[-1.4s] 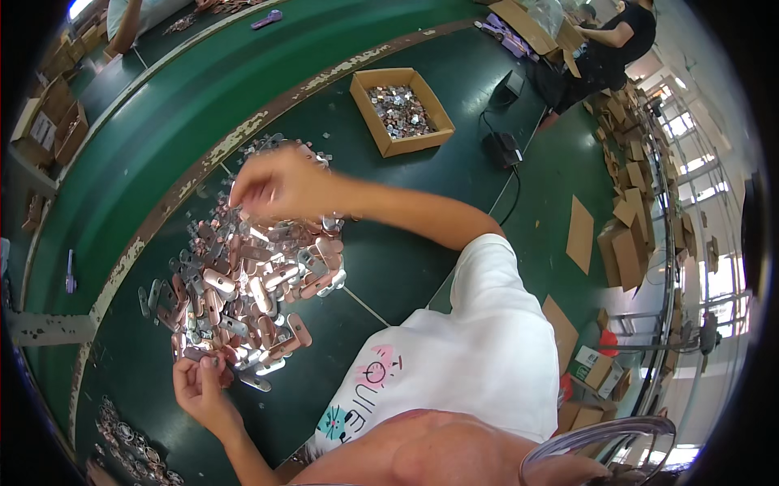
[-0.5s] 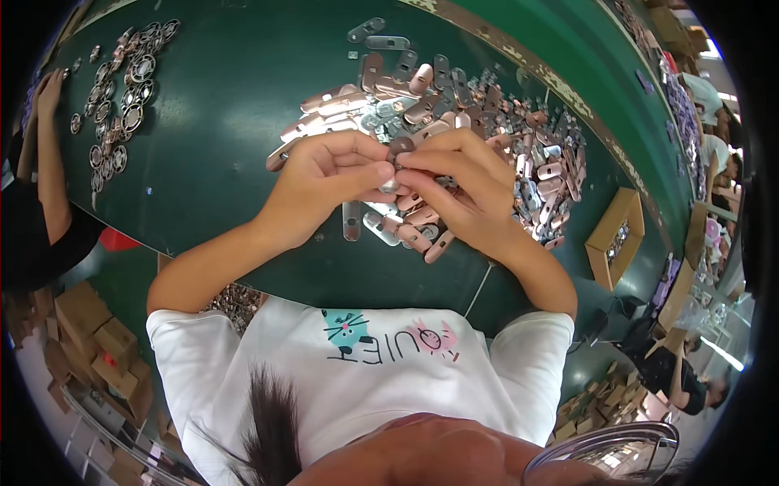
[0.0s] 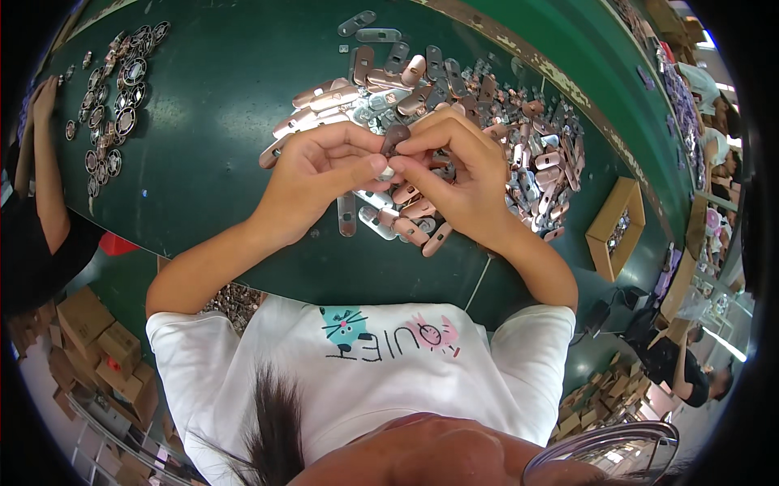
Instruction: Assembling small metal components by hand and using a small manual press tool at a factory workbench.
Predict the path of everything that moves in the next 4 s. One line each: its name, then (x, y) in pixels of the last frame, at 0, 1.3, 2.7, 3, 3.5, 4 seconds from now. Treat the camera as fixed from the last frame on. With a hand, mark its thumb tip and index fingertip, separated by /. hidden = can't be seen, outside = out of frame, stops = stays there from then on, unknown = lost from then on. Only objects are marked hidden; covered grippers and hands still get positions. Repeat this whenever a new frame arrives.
oval rose-gold metal plate: (392, 153) (393, 167) (378, 144) (372, 138) (379, 149) (389, 165)
purple plastic fan housing: hidden hidden outside (499, 41) (422, 124) (402, 137)
left hand: (374, 161)/(384, 149) (381, 171)/(389, 169) (360, 141)/(370, 154) (365, 141)/(369, 148) (375, 150)/(382, 148) (377, 156)/(396, 158)
right hand: (400, 166)/(404, 146) (396, 186)/(408, 170) outside (514, 6)/(483, 8) (411, 116)/(423, 58) (394, 133)/(402, 75)

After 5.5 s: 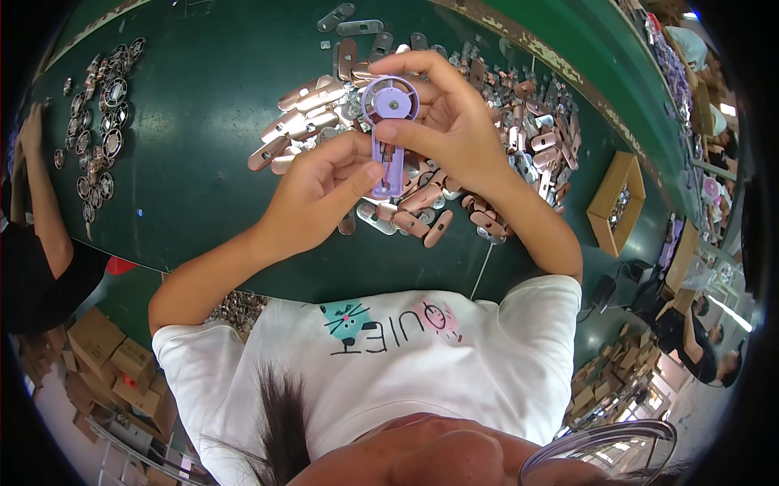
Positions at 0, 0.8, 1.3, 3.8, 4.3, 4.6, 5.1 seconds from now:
purple plastic fan housing: (389, 134) (390, 135) (409, 129) hidden hidden hidden outside
left hand: (379, 168)/(391, 156) (368, 161)/(380, 153) (390, 204)/(379, 196) unknown
right hand: (383, 132)/(381, 74) (391, 133)/(383, 103) (417, 123)/(409, 89) (576, 187)/(578, 177) (569, 182)/(573, 173) (576, 178)/(575, 173) (576, 179)/(576, 171)

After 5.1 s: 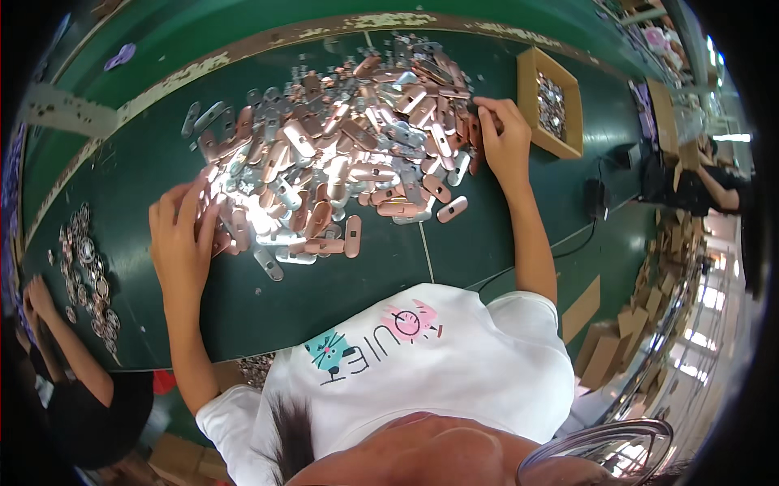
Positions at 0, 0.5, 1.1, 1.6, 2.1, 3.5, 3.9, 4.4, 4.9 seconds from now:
oval rose-gold metal plate: hidden (199, 209) (186, 217) (252, 203) (257, 201) stops
left hand: (207, 205)/(203, 187) (202, 219)/(191, 205) (185, 219)/(184, 220) (235, 213)/(241, 186) (252, 216)/(259, 199) (258, 217)/(263, 199) (252, 216)/(258, 201) (256, 212)/(260, 199) (253, 211)/(263, 205)
right hand: (484, 111)/(480, 104) (482, 82)/(484, 77) (475, 75)/(476, 71) (271, 207)/(262, 192) (270, 204)/(261, 196) (273, 201)/(263, 191) (270, 211)/(258, 201) (271, 206)/(262, 195) (274, 212)/(271, 198)

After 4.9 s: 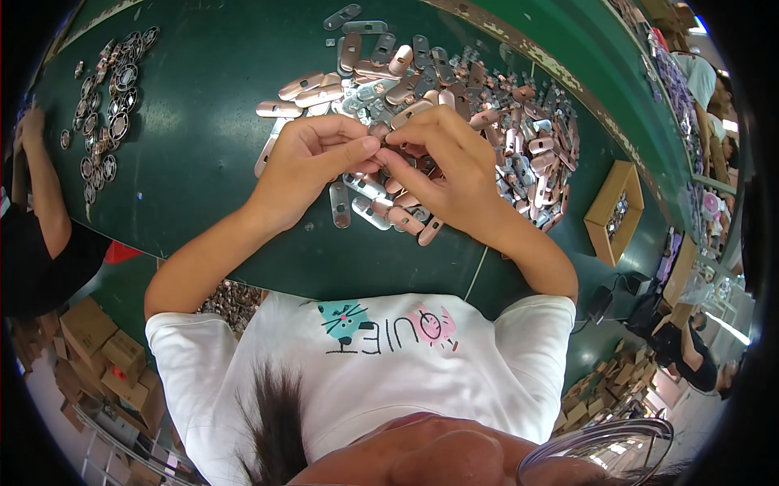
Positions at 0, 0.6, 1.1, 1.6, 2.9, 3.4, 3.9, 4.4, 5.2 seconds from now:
oval rose-gold metal plate: (379, 143) (347, 146) (320, 134) (328, 136) (370, 169) (376, 242) hidden hidden (282, 130)
purple plastic fan housing: hidden hidden hidden outside outside outside outside outside (483, 61)
left hand: (371, 144)/(379, 143) (347, 142)/(350, 139) (326, 129)/(328, 129) (327, 125)/(332, 126) (368, 166)/(374, 163) (345, 251)/(356, 239) (278, 158)/(272, 152) (281, 157)/(281, 143) (280, 109)/(288, 105)
right hand: (388, 157)/(398, 143) (375, 171)/(372, 158) (518, 62)/(520, 60) (569, 92)/(565, 90) (601, 116)/(598, 110) outside outside outside (516, 61)/(528, 33)

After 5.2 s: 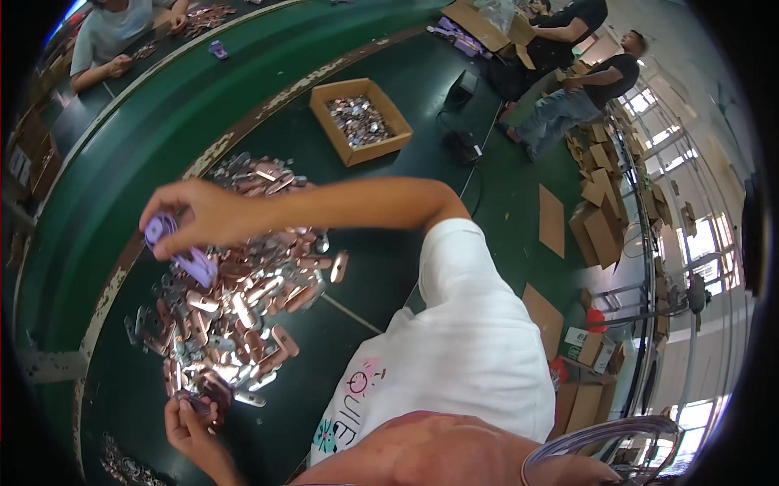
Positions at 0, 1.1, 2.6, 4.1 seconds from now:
oval rose-gold metal plate: (195, 403) (243, 350) hidden hidden
purple plastic fan housing: (179, 248) (206, 354) (215, 345) (141, 228)
left hand: (180, 400)/(182, 391) (233, 357)/(241, 339) (235, 367)/(228, 351) (221, 362)/(195, 344)
right hand: (163, 258)/(150, 229) (228, 337)/(193, 317) (220, 353)/(200, 335) (149, 228)/(142, 202)

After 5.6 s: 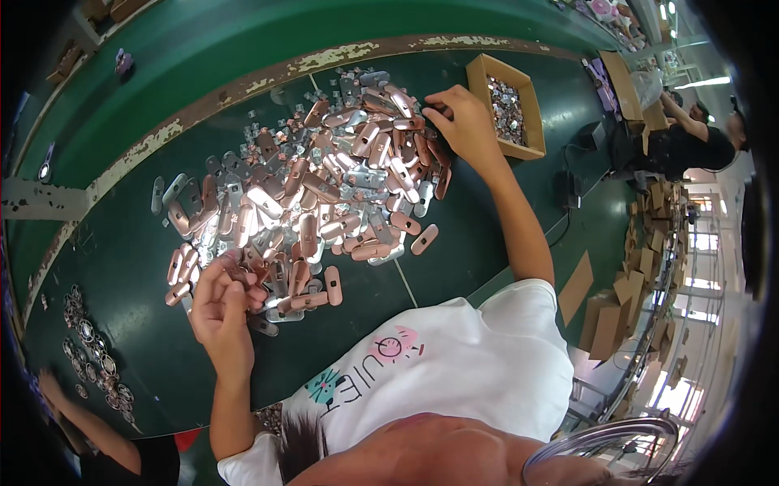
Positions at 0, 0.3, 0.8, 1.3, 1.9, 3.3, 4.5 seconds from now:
oval rose-gold metal plate: (243, 270) (247, 268) (227, 268) (244, 268) (245, 272) (251, 285) (265, 259)
purple plastic fan housing: (123, 61) hidden hidden hidden hidden (107, 90) (303, 208)
left hand: (231, 280)/(228, 261) (242, 279)/(241, 265) (229, 276)/(222, 260) (238, 280)/(240, 269) (241, 279)/(240, 274) (251, 289)/(248, 289) (249, 270)/(259, 248)
right hand: (434, 108)/(434, 104) (428, 100)/(427, 95) (251, 257)/(242, 247) (256, 271)/(250, 261) (257, 272)/(249, 261) (100, 131)/(85, 120) (272, 223)/(252, 171)

